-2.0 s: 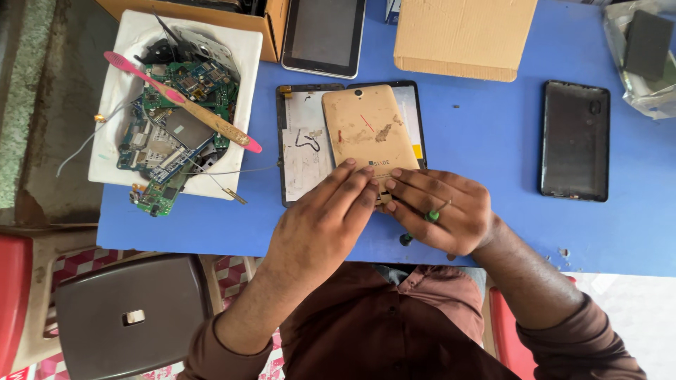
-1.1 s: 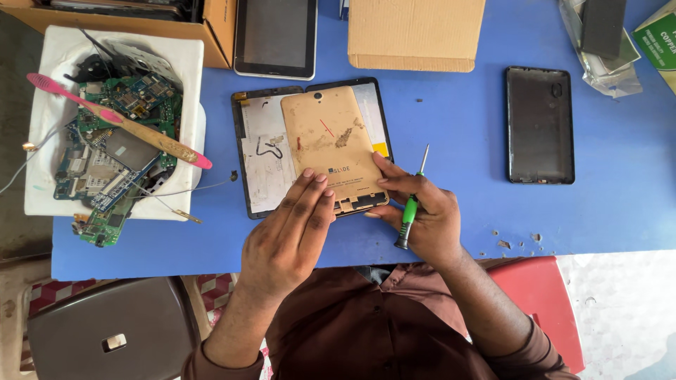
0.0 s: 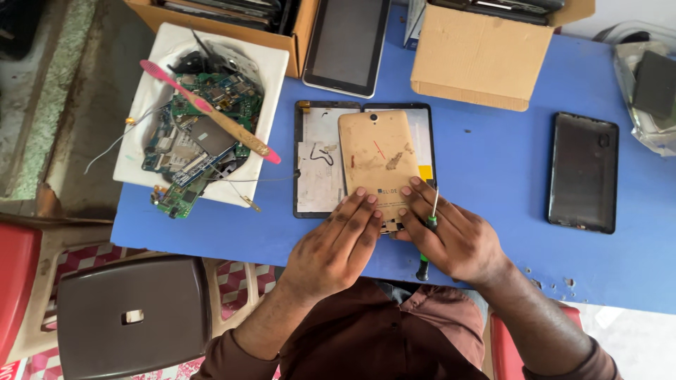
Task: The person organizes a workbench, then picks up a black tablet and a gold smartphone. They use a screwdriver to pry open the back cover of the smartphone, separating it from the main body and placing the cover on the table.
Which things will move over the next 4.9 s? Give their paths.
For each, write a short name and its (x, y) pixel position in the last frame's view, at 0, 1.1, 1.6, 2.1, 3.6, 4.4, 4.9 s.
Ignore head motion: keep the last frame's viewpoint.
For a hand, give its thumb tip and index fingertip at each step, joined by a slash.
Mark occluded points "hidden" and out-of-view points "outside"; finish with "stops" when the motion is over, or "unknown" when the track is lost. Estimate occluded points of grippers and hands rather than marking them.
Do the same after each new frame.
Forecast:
gold back cover: (378, 164) (377, 151) (404, 163) (386, 182) (381, 165) stops
green and black screwdriver: (431, 227) hidden hidden (469, 248) (492, 269) (492, 264) (474, 281)
left hand: (373, 225)/(372, 213) (360, 196)/(361, 151) (400, 211)/(390, 147) (417, 249)/(383, 151) (375, 196)/(374, 142) (385, 206)/(375, 141) (394, 216)/(373, 142)
right hand: (395, 231)/(408, 210) (388, 173)/(382, 160) (428, 215)/(433, 189) (425, 263)/(436, 214) (469, 244)/(453, 223) (475, 244)/(448, 236) (448, 247)/(441, 233)

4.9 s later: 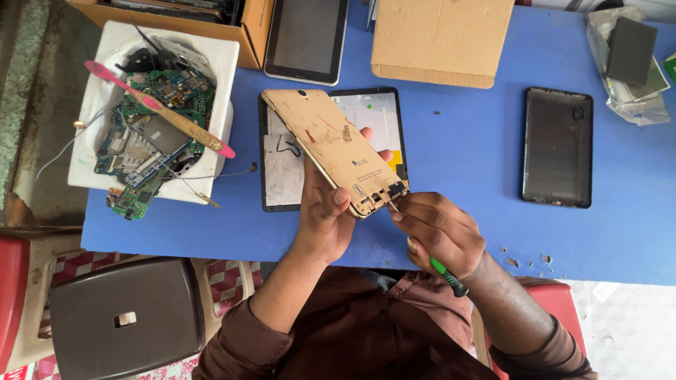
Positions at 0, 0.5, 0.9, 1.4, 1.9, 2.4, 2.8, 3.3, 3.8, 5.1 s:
gold back cover: (334, 150) (341, 157) (355, 163) (354, 165) (337, 158) (341, 163) (358, 166) (364, 169) (361, 171) (371, 177)
green and black screwdriver: (435, 262) (428, 264) (438, 249) (455, 250) (453, 244) (487, 225) (449, 219) (448, 226) (449, 238) (465, 249)
left hand: (345, 196)/(334, 124) (367, 213)/(342, 127) (383, 226)/(359, 133) (382, 243)/(369, 133) (364, 224)/(357, 129) (337, 217)/(360, 133) (372, 235)/(381, 145) (392, 243)/(383, 146) (398, 246)/(382, 146) (385, 247)/(402, 154)
right hand: (408, 228)/(402, 214) (398, 226)/(406, 218) (405, 226)/(420, 208) (422, 233)/(423, 206) (423, 248)/(430, 209) (451, 221)/(458, 198) (400, 251)/(413, 203) (410, 250)/(414, 210) (406, 223)/(417, 209) (413, 241)/(428, 222)

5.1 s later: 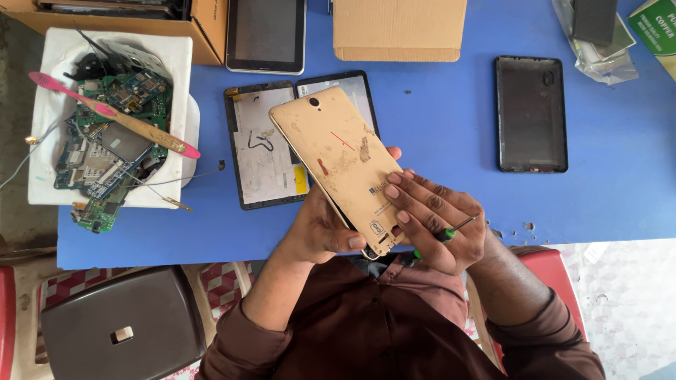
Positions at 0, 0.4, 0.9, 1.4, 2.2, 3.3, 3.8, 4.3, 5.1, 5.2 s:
gold back cover: (343, 169) (347, 167) (336, 146) (348, 162) (351, 156) (355, 145) (345, 157) (495, 97) (458, 112) (459, 114)
black-framed phone body with orange ribbon cable: hidden hidden hidden hidden hidden (333, 168) (328, 180) (347, 156) (328, 155) (328, 155)
green and black screwdriver: (445, 235) (445, 233) (444, 180) (429, 194) (421, 208) (440, 211) (432, 220) (527, 205) (514, 202) (514, 203)
left hand: (362, 241)/(375, 142) (356, 242)/(373, 143) (336, 215)/(349, 159) (345, 219)/(367, 168) (360, 207)/(366, 172) (363, 214)/(360, 181) (357, 211)/(357, 173) (352, 215)/(353, 171) (338, 215)/(341, 179) (338, 216)/(341, 178)
right hand: (392, 231)/(405, 210) (387, 231)/(405, 209) (410, 207)/(410, 153) (388, 231)/(394, 183) (391, 205)/(395, 193) (397, 195)/(411, 179) (407, 194)/(409, 192) (521, 170)/(517, 173) (506, 170)/(497, 174) (506, 171)/(498, 175)

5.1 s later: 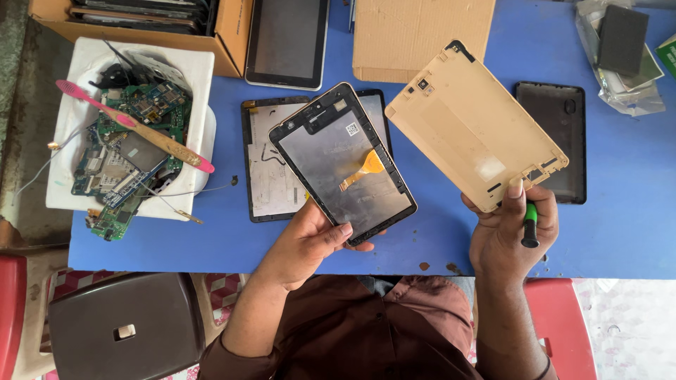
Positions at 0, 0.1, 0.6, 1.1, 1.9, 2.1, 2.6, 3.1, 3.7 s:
gold back cover: (475, 127) (476, 129) (488, 140) (485, 191) (483, 168) (500, 150) (501, 170) stops
black-framed phone body with orange ribbon cable: (343, 165) (343, 164) (342, 164) (334, 164) (347, 173) (349, 174) (359, 182) (393, 211) (378, 186)
green and black screwdriver: (530, 220) (530, 220) (545, 230) (550, 269) (513, 240) (517, 218) (500, 234) (438, 269) (419, 239)
left hand: (350, 225)/(355, 189) (350, 226)/(355, 187) (348, 226)/(350, 184) (343, 227)/(343, 179) (347, 227)/(351, 179) (347, 229)/(353, 182) (361, 241)/(367, 197) (372, 252)/(367, 242) (299, 248)/(280, 220)
right hand: (524, 187)/(514, 189) (524, 187)/(514, 191) (534, 198)/(527, 202) (520, 245)/(522, 242) (466, 246)/(487, 215) (470, 217)/(497, 192) (441, 252)/(464, 208) (405, 270)/(396, 244) (391, 260)/(379, 227)

